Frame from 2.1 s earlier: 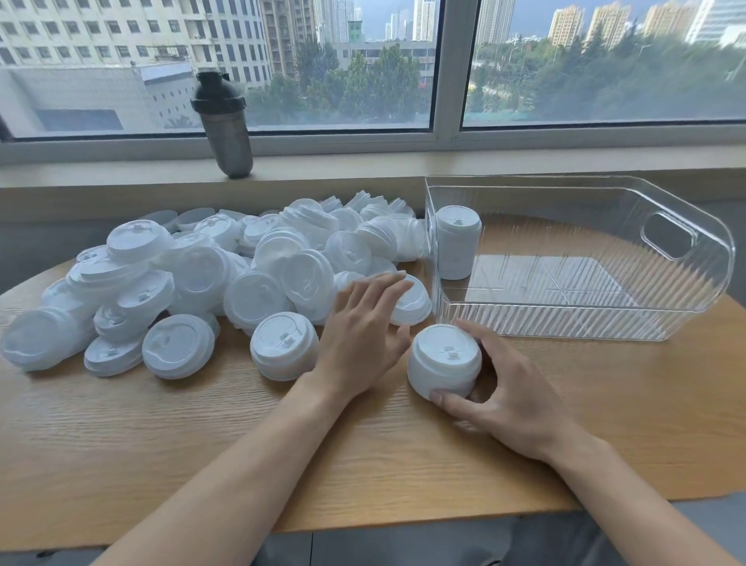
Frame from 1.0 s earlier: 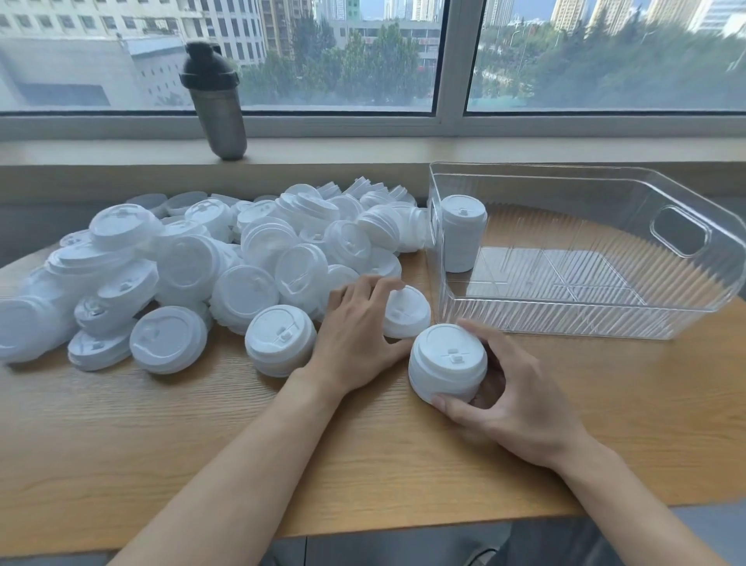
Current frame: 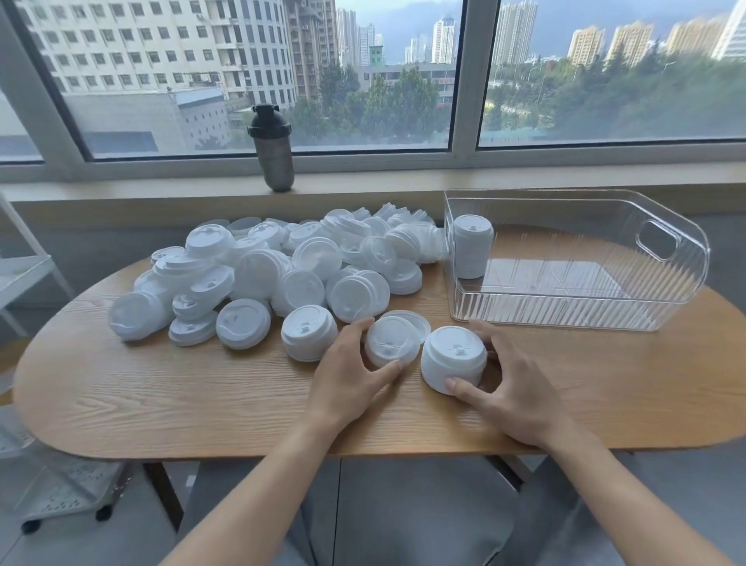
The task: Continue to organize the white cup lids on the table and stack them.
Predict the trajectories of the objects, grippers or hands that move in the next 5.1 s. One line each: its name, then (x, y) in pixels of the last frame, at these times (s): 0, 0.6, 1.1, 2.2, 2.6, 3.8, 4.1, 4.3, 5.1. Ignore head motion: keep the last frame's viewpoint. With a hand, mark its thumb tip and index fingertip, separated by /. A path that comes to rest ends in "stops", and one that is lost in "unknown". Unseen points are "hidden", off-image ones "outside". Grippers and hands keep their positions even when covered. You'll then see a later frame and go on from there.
stack of white cup lids: (453, 358) (454, 365) (447, 360) (468, 343) (467, 347) (454, 355) stops
white cup lid: (392, 341) (430, 329) (446, 342) (469, 328) (468, 331) hidden hidden hidden hidden
white cup lid: (410, 321) (410, 321) (410, 321) (419, 317) (442, 322) (466, 324) (467, 324) (468, 322) hidden
left hand: (407, 362)/(372, 316) (450, 347)/(414, 312) (469, 363)/(434, 325) (427, 339)/(388, 298) (450, 356)/(421, 300) (462, 346)/(439, 311) (449, 342)/(445, 303) (465, 352)/(443, 311) (451, 346)/(442, 320)
right hand: (447, 388)/(465, 323) (440, 387)/(460, 325) (473, 346)/(463, 322) (453, 367)/(485, 314) (450, 373)/(474, 318) (442, 384)/(463, 320) (444, 385)/(465, 318) (442, 386)/(464, 320) (463, 364)/(462, 318)

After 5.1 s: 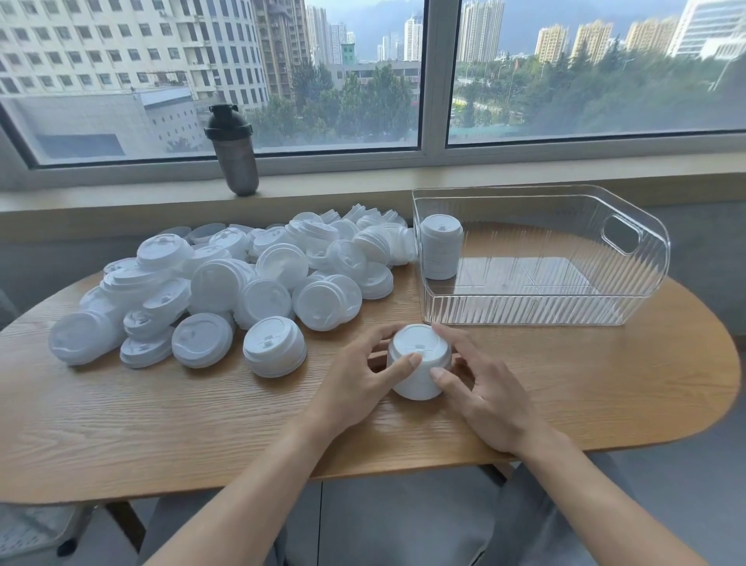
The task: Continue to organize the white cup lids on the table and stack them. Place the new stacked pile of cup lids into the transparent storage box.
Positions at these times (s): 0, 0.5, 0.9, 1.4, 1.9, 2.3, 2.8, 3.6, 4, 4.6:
stack of white cup lids: (418, 362) (429, 356) (476, 237) (452, 201) (441, 207) stops
left hand: (419, 355)/(410, 327) (398, 347)/(411, 333) (406, 319)/(406, 303) (414, 286)/(415, 281) (416, 286)/(416, 282) (415, 290)/(416, 284) (417, 289)/(417, 284) (415, 290)/(414, 283) (412, 292)/(411, 284) (386, 359)/(389, 330)
right hand: (432, 373)/(430, 324) (419, 398)/(439, 327) (458, 286)/(492, 218) (445, 230)/(467, 189) (438, 233)/(457, 196) (439, 240)/(455, 201) (439, 241)/(456, 203) (434, 236)/(455, 202) (440, 240)/(478, 207) (430, 317)/(435, 294)

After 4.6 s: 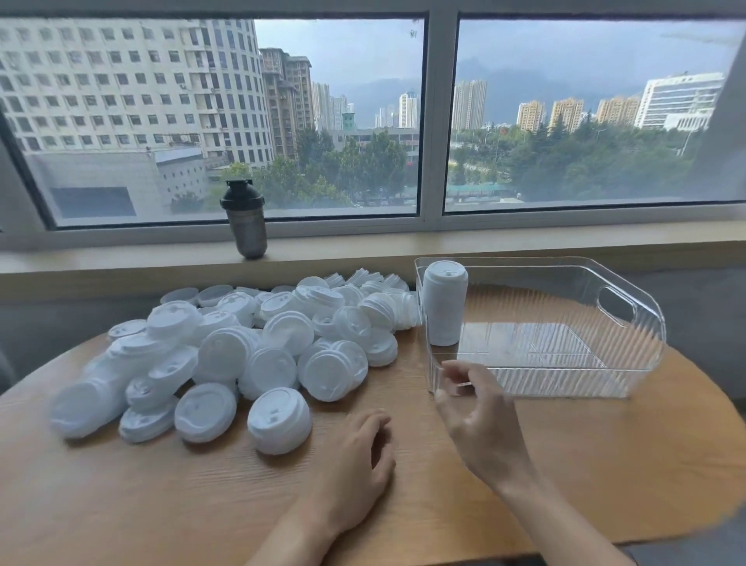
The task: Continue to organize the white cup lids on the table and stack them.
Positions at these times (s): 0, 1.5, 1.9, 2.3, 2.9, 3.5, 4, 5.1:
short stack of white cup lids: (279, 420) (368, 413) (387, 413) (393, 409) (388, 427) (382, 424) (380, 402) (383, 413)
white cup lid: hidden (353, 410) (343, 408) (337, 414) (340, 453) (337, 448) (343, 447) (323, 426)
left hand: (393, 438)/(395, 405) (382, 426)/(357, 383) (369, 414)/(343, 380) (366, 417)/(339, 383) (367, 460)/(342, 417) (365, 455)/(333, 417) (370, 455)/(339, 420) (347, 422)/(334, 387)
right hand: (436, 394)/(440, 370) (356, 449)/(371, 391) (357, 440)/(380, 390) (360, 438)/(391, 382) (345, 481)/(367, 407) (341, 474)/(361, 409) (335, 475)/(360, 410) (368, 436)/(390, 390)

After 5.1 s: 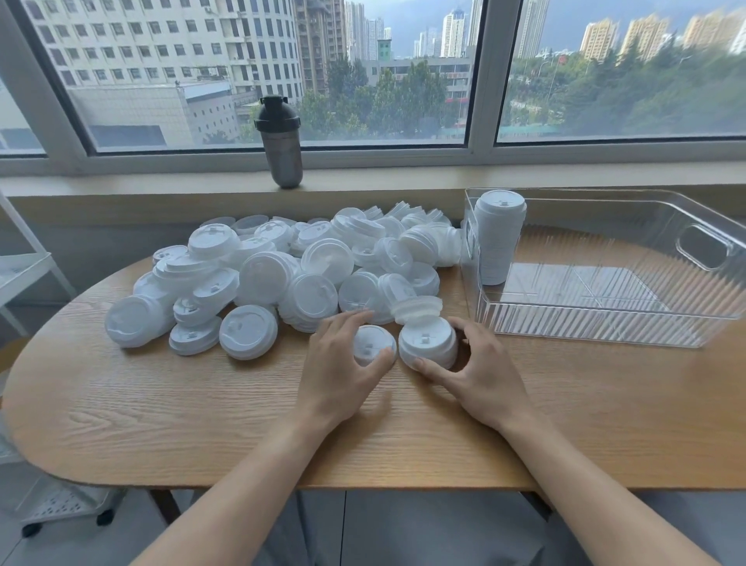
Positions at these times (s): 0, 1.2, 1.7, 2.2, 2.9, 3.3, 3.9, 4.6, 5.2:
short stack of white cup lids: (427, 343) (417, 357) (417, 355) (418, 357) (433, 347) (451, 385) (439, 397) (428, 391) (424, 394)
white cup lid: (373, 344) hidden hidden (345, 342) stops
white cup lid: hidden (412, 349) (407, 348) (411, 351) (370, 361) (384, 401) (375, 382) (371, 381) (363, 373)
left hand: (392, 346)/(378, 314) (431, 368)/(405, 334) (425, 363)/(400, 327) (430, 366)/(402, 332) (390, 376)/(373, 332) (407, 427)/(387, 371) (385, 402)/(371, 346) (393, 400)/(368, 351) (383, 393)/(356, 349)
right hand: (413, 362)/(436, 320) (403, 391)/(422, 341) (405, 389)/(417, 336) (404, 391)/(419, 336) (424, 377)/(443, 323) (437, 422)/(467, 371) (417, 430)/(437, 364) (409, 425)/(433, 354) (404, 422)/(431, 360)

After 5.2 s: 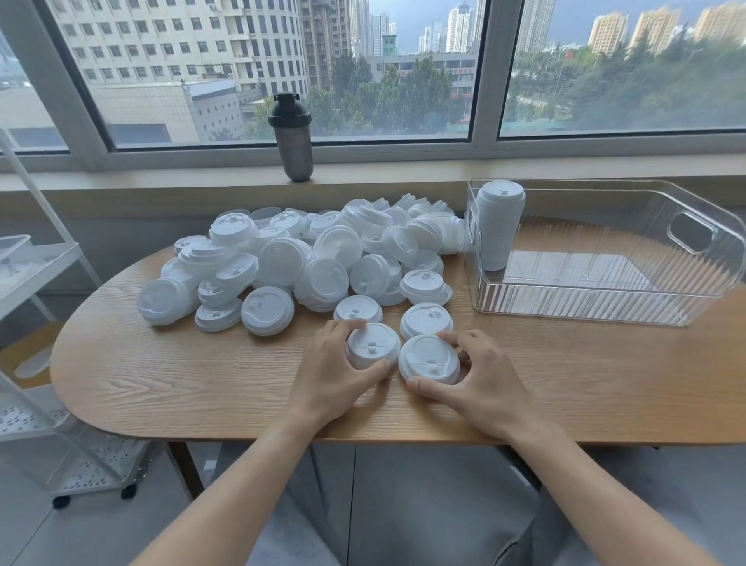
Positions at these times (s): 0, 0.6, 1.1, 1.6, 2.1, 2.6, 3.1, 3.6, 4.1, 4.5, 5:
short stack of white cup lids: (429, 361) (432, 380) (423, 379) (413, 366) (398, 359) stops
white cup lid: (373, 345) (410, 366) (421, 372) (412, 360) (398, 355) (389, 347) (338, 357) (325, 364) (372, 344) (393, 357) (392, 355)
white cup lid: (425, 321) (425, 321) (425, 321) (425, 321) (426, 319) (439, 318) (448, 326) (502, 346) (495, 351) (491, 355) (497, 359)
left hand: (392, 363)/(367, 324) (427, 391)/(405, 339) (443, 403)/(420, 348) (426, 395)/(404, 339) (410, 386)/(399, 331) (398, 374)/(384, 323) (352, 384)/(335, 329) (342, 388)/(322, 338) (388, 369)/(364, 320) (407, 387)/(391, 335) (407, 386)/(389, 322)
right hand: (411, 384)/(436, 334) (432, 399)/(439, 344) (445, 373)/(438, 360) (459, 343)/(464, 323) (415, 336)/(438, 302) (425, 333)/(452, 306) (434, 337)/(465, 312) (483, 353)/(514, 333) (478, 356)/(507, 338) (474, 361)/(503, 341) (486, 374)/(511, 323)

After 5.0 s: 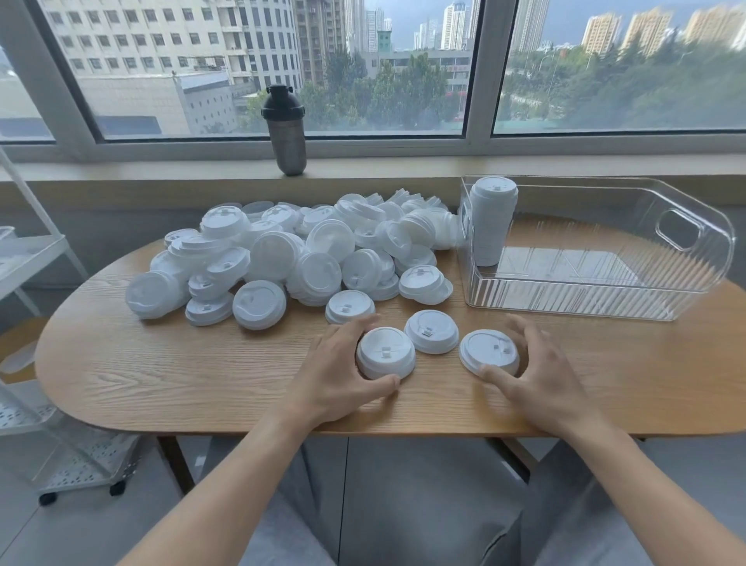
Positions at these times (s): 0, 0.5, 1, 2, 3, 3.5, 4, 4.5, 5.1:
short stack of white cup lids: (386, 354) (389, 355) (386, 352) (395, 368) (395, 356) stops
white cup lid: (488, 352) (487, 358) (471, 366) hidden hidden hidden hidden hidden hidden
white cup lid: (431, 331) (431, 331) (431, 331) (431, 331) (441, 318) (390, 345) (393, 347) stops
left hand: (399, 379)/(382, 316) (397, 378)/(383, 318) (396, 378)/(377, 321) (392, 397)/(393, 337) (414, 386)/(384, 318) (370, 363)/(379, 326) (381, 366)/(382, 325) (364, 329)/(376, 310) (368, 319)/(378, 307)
right hand: (478, 368)/(503, 317) (474, 380)/(495, 327) (461, 388)/(484, 332) (440, 341)/(457, 312) (431, 339)/(455, 301) (392, 374)/(399, 322) (392, 373)/(402, 323) (429, 311)/(442, 283) (400, 296)/(430, 265)

